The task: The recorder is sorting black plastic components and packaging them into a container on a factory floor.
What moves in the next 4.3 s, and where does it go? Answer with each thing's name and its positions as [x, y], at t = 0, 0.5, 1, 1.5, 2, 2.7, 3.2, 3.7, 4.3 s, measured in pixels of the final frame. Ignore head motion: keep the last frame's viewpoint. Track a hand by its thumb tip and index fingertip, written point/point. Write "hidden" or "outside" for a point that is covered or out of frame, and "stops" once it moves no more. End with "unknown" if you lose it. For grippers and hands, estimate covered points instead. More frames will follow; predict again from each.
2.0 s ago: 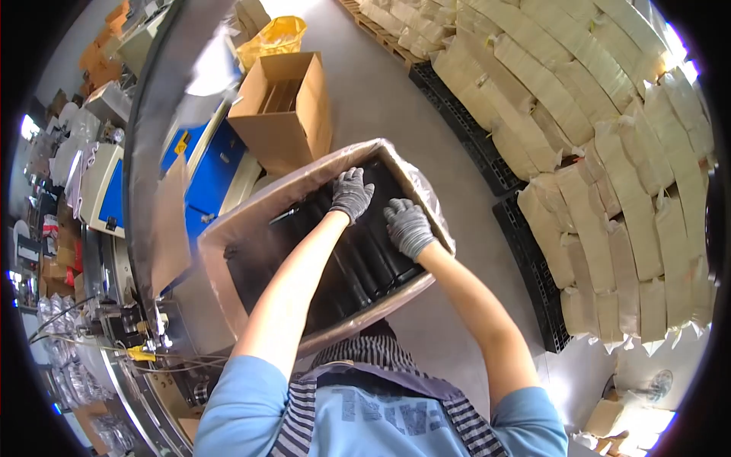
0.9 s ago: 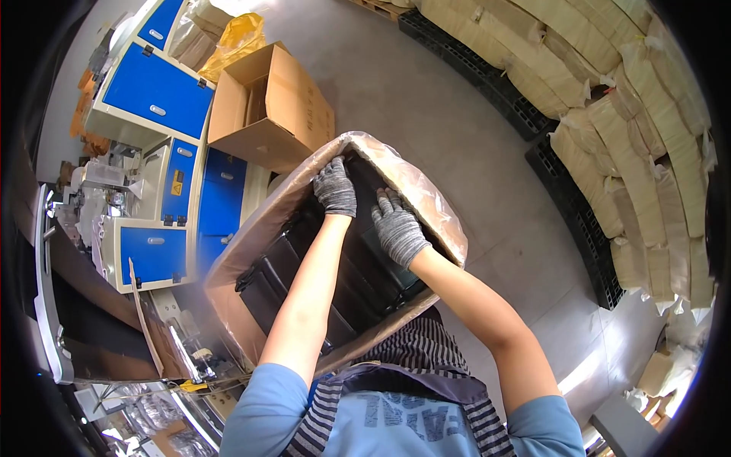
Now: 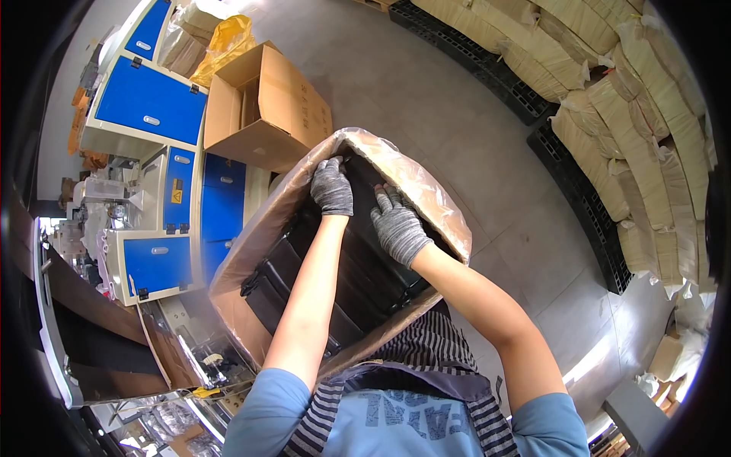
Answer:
stack of nested black plastic spoons: [365, 215] [370, 216] [376, 217] [383, 224] [293, 394] hidden [36, 144] hidden hidden
left hand: [338, 165]/[338, 160] [355, 178]/[345, 153] [383, 192]/[357, 148] [381, 185]/[346, 145] [260, 375]/[305, 318] unknown
right hand: [380, 223]/[381, 212] [383, 220]/[382, 204] [388, 221]/[387, 199] [389, 220]/[389, 198] [318, 276]/[313, 256] unknown

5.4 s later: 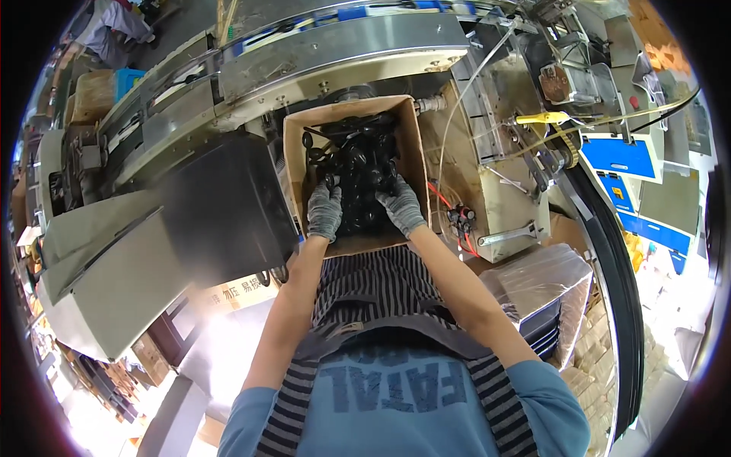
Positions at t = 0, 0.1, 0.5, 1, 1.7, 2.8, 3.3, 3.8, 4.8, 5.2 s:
bunch of black plastic spoons: hidden [333, 184] [354, 169] [357, 190] [347, 173] [357, 173] [354, 162] [336, 219] [329, 181] [345, 202]
left hand: [339, 188]/[335, 178] [340, 187]/[335, 174] [381, 185]/[366, 166] [347, 172]/[349, 176] [364, 179]/[351, 164] [349, 151]/[353, 153] [389, 174]/[380, 143] [358, 241]/[353, 231] [351, 185]/[338, 173] [341, 183]/[339, 178]
right hand: [377, 196]/[384, 174] [378, 196]/[382, 176] [357, 205]/[349, 183] [369, 209]/[365, 191] [382, 172]/[390, 177] [377, 199]/[366, 182] [395, 155]/[388, 145] [363, 149]/[376, 137] [356, 159]/[361, 163] [362, 211]/[361, 203]

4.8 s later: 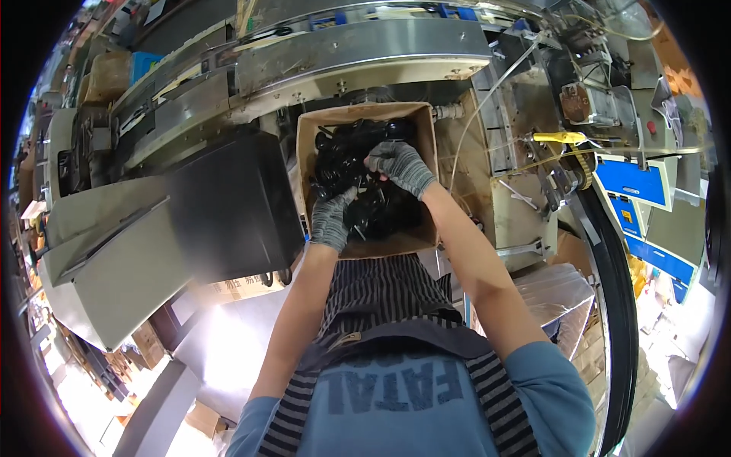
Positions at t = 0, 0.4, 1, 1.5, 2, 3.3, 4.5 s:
bunch of black plastic spoons: [338, 183] [353, 205] [350, 193] [352, 212] [344, 209] [340, 214] [346, 219]
left hand: [360, 189]/[348, 175] [350, 186]/[348, 181] [373, 209]/[365, 194] [376, 228]/[372, 214] [366, 229]/[364, 218] [360, 227]/[358, 215] [365, 243]/[353, 207]
right hand: [367, 163]/[371, 167] [369, 216]/[369, 207] [373, 154]/[370, 148] [347, 150]/[343, 144] [366, 145]/[370, 142] [382, 158]/[383, 160] [360, 160]/[358, 152]

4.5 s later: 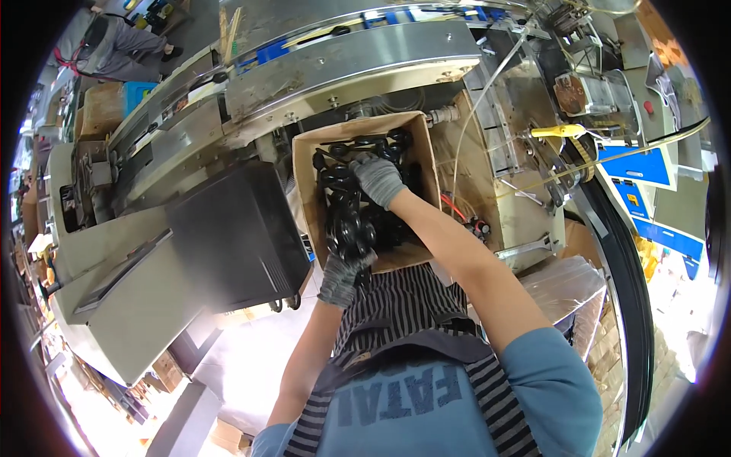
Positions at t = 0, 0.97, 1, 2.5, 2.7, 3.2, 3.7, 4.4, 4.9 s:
bunch of black plastic spoons: [352, 234] [365, 250] [363, 253] [351, 266] [359, 254] [374, 185] [394, 181] [367, 290] [276, 350]
yellow air blow gun: [559, 131] [559, 131] [559, 131] [559, 131] [559, 131] [559, 131] [559, 131] [504, 249] [351, 342]
left hand: [373, 256]/[358, 221] [383, 264]/[381, 250] [382, 266]/[379, 251] [379, 281]/[366, 248] [380, 270]/[372, 244] [391, 203]/[376, 179] [416, 209]/[403, 166] [408, 308]/[369, 262] [300, 348]/[275, 336]
right hand: [361, 173]/[358, 166] [370, 153]/[373, 156] [369, 154]/[372, 158] [351, 168]/[350, 162] [369, 145]/[367, 140] [374, 207]/[384, 171] [419, 191]/[429, 148] [479, 247]/[478, 230] [364, 355]/[367, 331]

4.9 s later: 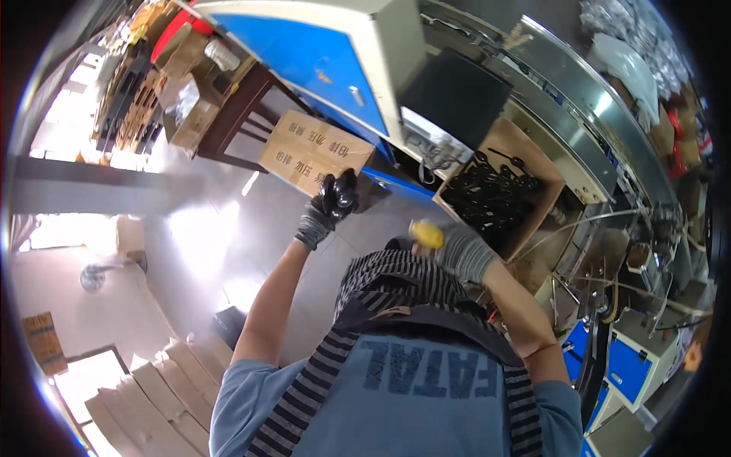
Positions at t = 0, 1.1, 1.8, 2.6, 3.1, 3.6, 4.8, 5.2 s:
bunch of black plastic spoons: [337, 194] [302, 203] [287, 194] [305, 197] [321, 202] [323, 191] [549, 211] [546, 224]
yellow air blow gun: [427, 234] [342, 200] [339, 237] [353, 206] [359, 214] [377, 225] [620, 264] [620, 264]
left hand: [354, 213]/[349, 186] [313, 226]/[318, 211] [281, 184]/[288, 182] [322, 201]/[314, 180] [307, 201]/[308, 191] [317, 189]/[318, 181] [548, 242]/[549, 228] [534, 263]/[545, 237]
right hand: [416, 256]/[430, 247] [341, 216]/[369, 202] [339, 247]/[362, 235] [350, 232]/[382, 216] [357, 240]/[383, 225] [374, 242]/[395, 231] [592, 252]/[610, 250] [545, 257]/[564, 246]

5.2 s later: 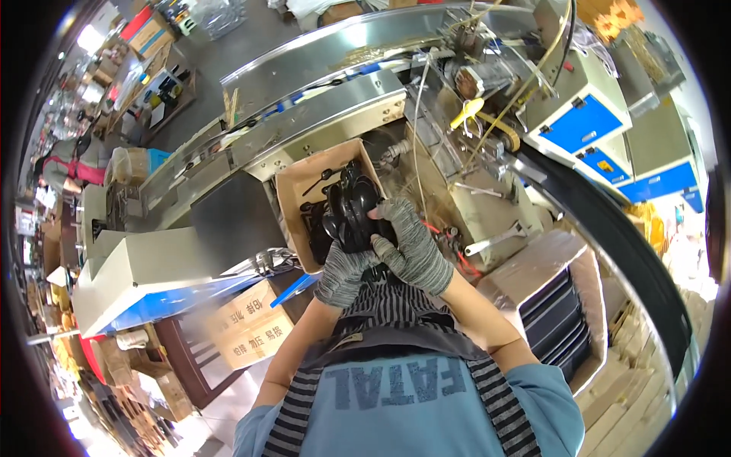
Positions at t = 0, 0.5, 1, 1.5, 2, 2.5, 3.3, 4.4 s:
bunch of black plastic spoons: [352, 217] [363, 279] [496, 330] [556, 333] [564, 339] [575, 315] [565, 306] [569, 296]
small fanned stack of black plastic spoons: hidden hidden [530, 352] [575, 364] [573, 358] [570, 359] [560, 350] [571, 343]
left hand: [385, 243]/[374, 213] [383, 311]/[389, 284] [484, 370]/[498, 355] [550, 358]/[556, 344] [560, 341]/[561, 336] [561, 342]/[562, 334] [561, 331]/[563, 318] [559, 322]/[560, 314]
right hand: [379, 235]/[377, 211] [398, 287]/[403, 281] [533, 348]/[538, 323] [597, 360]/[605, 357] [594, 343]/[599, 340] [582, 341]/[589, 331] [572, 337]/[577, 331] [590, 331]/[595, 333]

